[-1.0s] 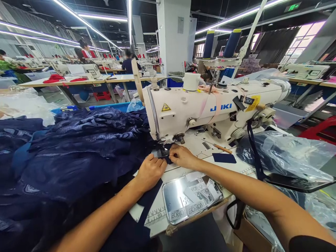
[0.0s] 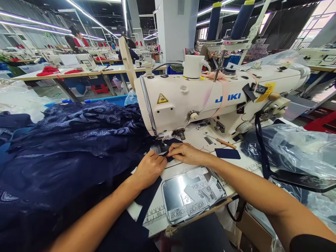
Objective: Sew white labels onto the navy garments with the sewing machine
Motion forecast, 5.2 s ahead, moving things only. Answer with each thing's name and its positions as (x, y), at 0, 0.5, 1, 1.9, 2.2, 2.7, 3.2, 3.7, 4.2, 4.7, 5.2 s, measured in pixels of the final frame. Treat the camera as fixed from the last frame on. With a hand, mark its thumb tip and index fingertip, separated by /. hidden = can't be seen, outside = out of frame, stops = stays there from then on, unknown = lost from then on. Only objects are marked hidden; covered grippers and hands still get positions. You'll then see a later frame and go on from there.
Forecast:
navy garment: (131, 165) (123, 165) (124, 166) (128, 165) (128, 164) (128, 161) (114, 164) (118, 163) (124, 162) (116, 164) (118, 161)
left hand: (164, 160)/(162, 164) (159, 167)/(158, 168) (160, 162)/(165, 162) (162, 157)/(165, 158) (162, 156)/(165, 157) (160, 153)/(166, 153) (147, 151)/(151, 151) (157, 152)/(158, 152) (163, 154)/(163, 156) (155, 155)/(163, 154) (154, 154)/(162, 152)
right hand: (172, 156)/(165, 159) (172, 161)/(169, 163) (173, 152)/(165, 151) (172, 147)/(164, 148) (173, 146)/(163, 147) (173, 145)/(163, 144) (168, 158)/(164, 150) (169, 154)/(163, 152) (170, 153)/(166, 154) (170, 154)/(165, 154) (168, 156)/(164, 151)

